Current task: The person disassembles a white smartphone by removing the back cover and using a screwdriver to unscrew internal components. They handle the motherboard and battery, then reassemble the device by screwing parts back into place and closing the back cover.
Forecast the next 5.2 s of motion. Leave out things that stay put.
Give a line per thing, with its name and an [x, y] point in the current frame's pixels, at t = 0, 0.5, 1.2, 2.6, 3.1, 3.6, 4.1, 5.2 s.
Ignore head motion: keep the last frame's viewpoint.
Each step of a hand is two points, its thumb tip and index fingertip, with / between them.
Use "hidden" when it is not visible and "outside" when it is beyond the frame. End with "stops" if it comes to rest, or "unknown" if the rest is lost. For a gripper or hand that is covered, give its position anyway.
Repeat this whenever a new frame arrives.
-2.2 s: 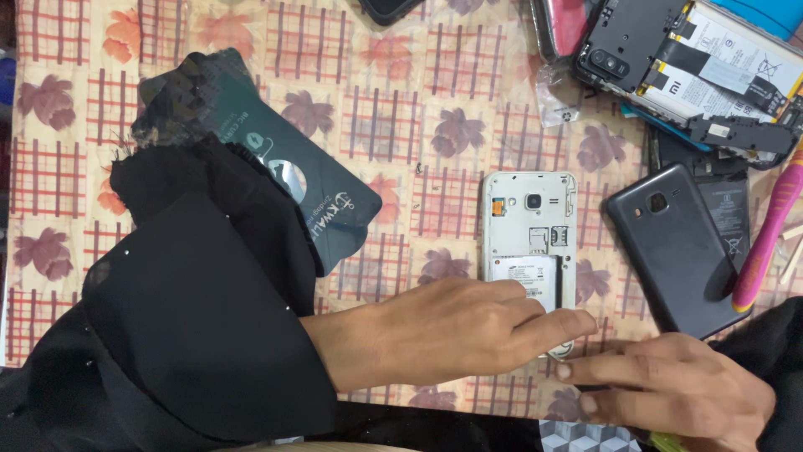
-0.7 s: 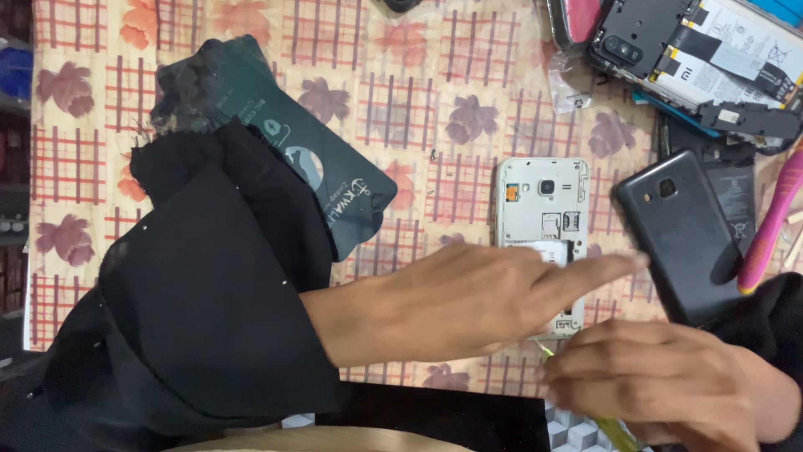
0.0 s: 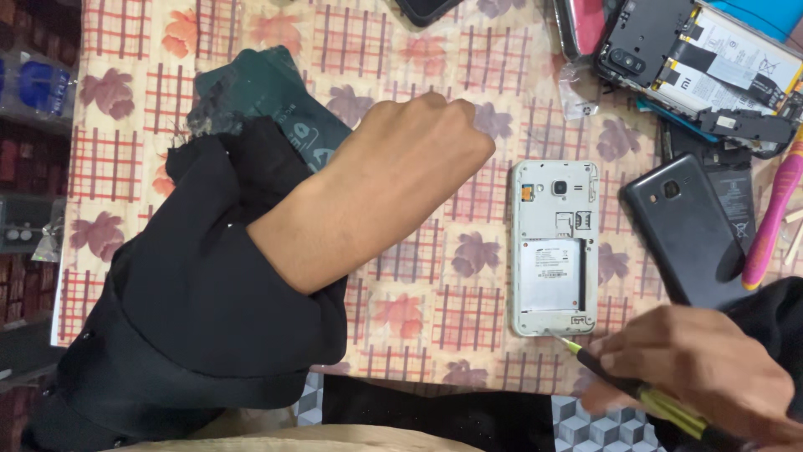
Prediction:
green and black screwdriver: [642, 393] [639, 399] [637, 389] [715, 422] [676, 423] [658, 398] [630, 392] [641, 379]
left hand: [436, 151]/[443, 153] [449, 160]/[446, 169] [535, 276]/[558, 258] [556, 342]/[602, 315] [555, 339]/[603, 310] [589, 268]/[603, 194] [590, 237]/[596, 160] [433, 160]/[437, 167]
right hand: [616, 402]/[591, 364] [673, 430]/[621, 378] [595, 396]/[585, 355] [669, 408]/[657, 390] [664, 433]/[670, 420] [624, 396]/[618, 366] [601, 394]/[568, 354] [613, 404]/[594, 350]

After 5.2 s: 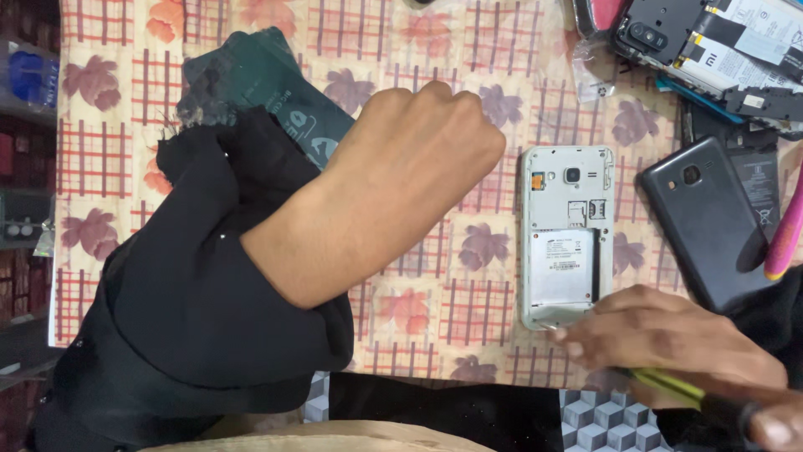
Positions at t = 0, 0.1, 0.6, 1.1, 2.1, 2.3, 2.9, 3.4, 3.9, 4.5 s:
white smartphone without back cover: [566, 237] [566, 237] [566, 237] [566, 237] [566, 224] [564, 226] [559, 224] [559, 224] [559, 224] [548, 231]
green and black screwdriver: [650, 378] [646, 380] [634, 388] [622, 380] [640, 366] [634, 375] [713, 366] [706, 363] [719, 383] [724, 371]
left hand: [431, 151]/[435, 159] [435, 165]/[443, 171] [443, 184]/[439, 196] [443, 188]/[454, 183] [515, 276]/[551, 255] [526, 282]/[565, 263] [561, 289]/[618, 209] [564, 297]/[632, 230] [559, 302]/[628, 236] [553, 321]/[598, 235]
right hand: [620, 403]/[600, 348] [611, 398]/[594, 344] [608, 384]/[568, 348] [648, 404]/[593, 350] [628, 380]/[585, 341] [594, 377]/[586, 329] [664, 370]/[688, 333] [658, 368]/[673, 330] [667, 390]/[662, 351] [693, 357]/[695, 350]

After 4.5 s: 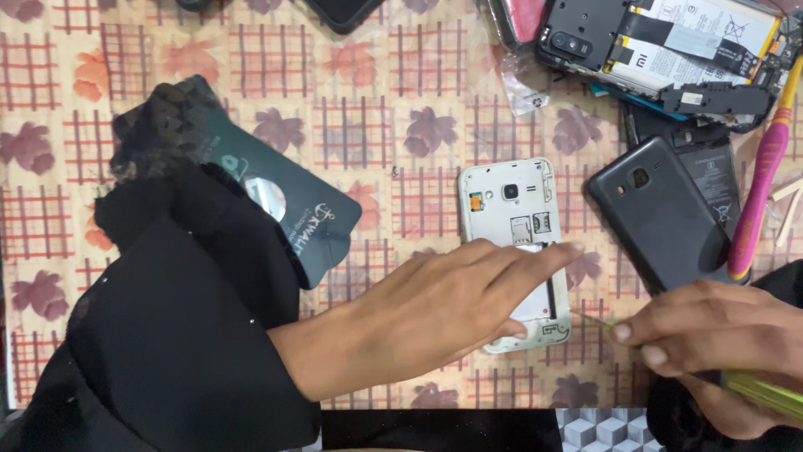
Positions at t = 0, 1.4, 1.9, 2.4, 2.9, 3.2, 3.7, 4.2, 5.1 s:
white smartphone without back cover: [514, 246] [509, 249] [509, 250] [507, 249] [506, 246] [508, 246] [507, 246] [506, 248] [513, 269]
green and black screwdriver: [715, 377] [650, 401] [652, 395] [650, 398] [644, 402] [641, 395] [649, 404] [654, 389] [681, 366]
left hand: [528, 338]/[567, 247] [509, 366]/[544, 265] [510, 332]/[501, 322] [510, 331]/[492, 324] [506, 332]/[491, 323] [505, 332]/[485, 324] [505, 332]/[487, 322] [507, 334]/[488, 325] [364, 152]/[373, 145]
right hand: [685, 360]/[682, 357] [634, 401]/[622, 363] [634, 411]/[608, 381] [652, 422]/[638, 383] [614, 396]/[614, 365] [609, 396]/[604, 352] [637, 404]/[607, 367] [634, 394]/[630, 353] [649, 365]/[649, 323]

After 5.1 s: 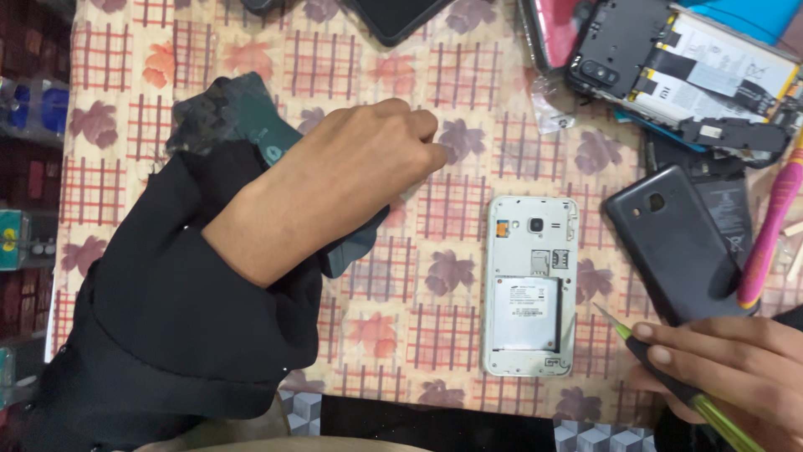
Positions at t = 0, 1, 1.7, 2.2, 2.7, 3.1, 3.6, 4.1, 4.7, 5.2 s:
white smartphone without back cover: [531, 286] [531, 286] [531, 286] [531, 286] [533, 280] [536, 294] [537, 317] stops
green and black screwdriver: [690, 395] [692, 405] [681, 428] [673, 430] [675, 432] [782, 282] [637, 308] [735, 295] [690, 306] [682, 304]
left hand: [403, 164]/[412, 158] [542, 358]/[565, 321] [538, 355]/[568, 315] [534, 363]/[576, 318] [535, 378]/[586, 312] [522, 379]/[532, 360] [521, 414]/[500, 391] [520, 412]/[506, 392] [522, 415]/[507, 393] [516, 410]/[502, 393]
right hand: [658, 393]/[659, 350] [613, 390]/[637, 351] [605, 411]/[628, 377] [602, 414]/[622, 378] [629, 417]/[632, 389] [739, 305]/[743, 270] [637, 301]/[584, 292] [689, 283]/[710, 263] [667, 320]/[640, 277] [651, 332]/[642, 280]

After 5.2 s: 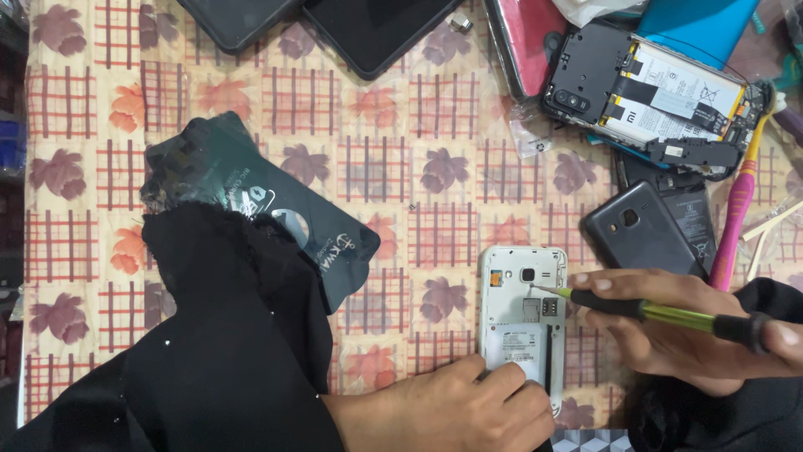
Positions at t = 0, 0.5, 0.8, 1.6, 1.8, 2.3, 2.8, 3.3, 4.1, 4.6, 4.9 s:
green and black screwdriver: [650, 311] [632, 331] [618, 338] [589, 303] [603, 293] [625, 302] [621, 295] [682, 362] [676, 375] [674, 379] [671, 382]
left hand: [512, 434]/[497, 417] [535, 436]/[539, 412] [431, 201]/[448, 173] [376, 203]/[396, 190] [404, 220]/[434, 197] [465, 260]/[470, 239] [491, 289]/[494, 266] [515, 325]/[514, 292] [514, 322]/[512, 300] stops
right hand: [625, 339]/[613, 290] [608, 347]/[614, 302] [606, 354]/[603, 310] [578, 314]/[628, 286] [567, 310]/[648, 283] [570, 313]/[643, 276] [576, 307]/[675, 301] [606, 367]/[672, 324] [603, 381]/[622, 339] [607, 382]/[623, 342] [611, 395]/[619, 349]

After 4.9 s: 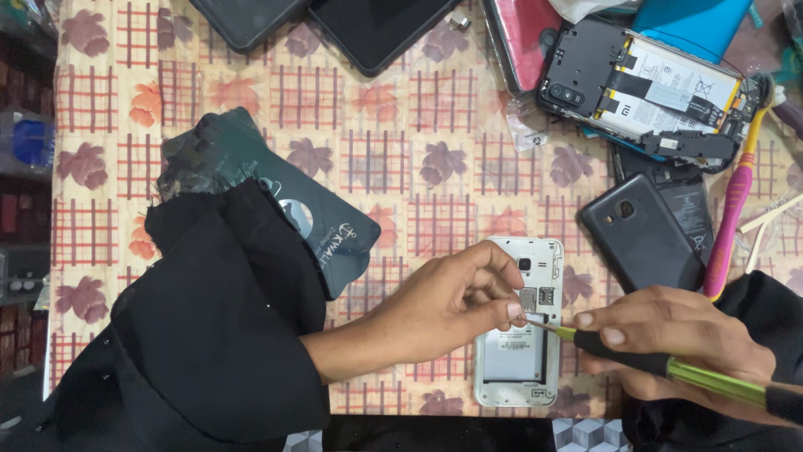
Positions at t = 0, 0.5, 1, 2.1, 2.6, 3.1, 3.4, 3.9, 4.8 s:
green and black screwdriver: [671, 367] [666, 372] [699, 268] [646, 261] [651, 252] [659, 261] [652, 261] [650, 264] [650, 252]
left hand: [515, 310]/[513, 291] [517, 314]/[516, 295] [500, 296]/[511, 262] [455, 209]/[466, 193] [418, 198]/[423, 178] [395, 200]/[419, 183] [415, 205]/[438, 191] [430, 222]/[453, 205] [436, 227]/[457, 206]
right hand: [612, 382]/[618, 333] [603, 357]/[606, 336] [631, 277]/outside [608, 275]/[700, 254] [609, 276]/[716, 256] [599, 259]/[711, 241] [589, 258]/[698, 228] [596, 264]/[697, 251] [604, 258]/[713, 238]

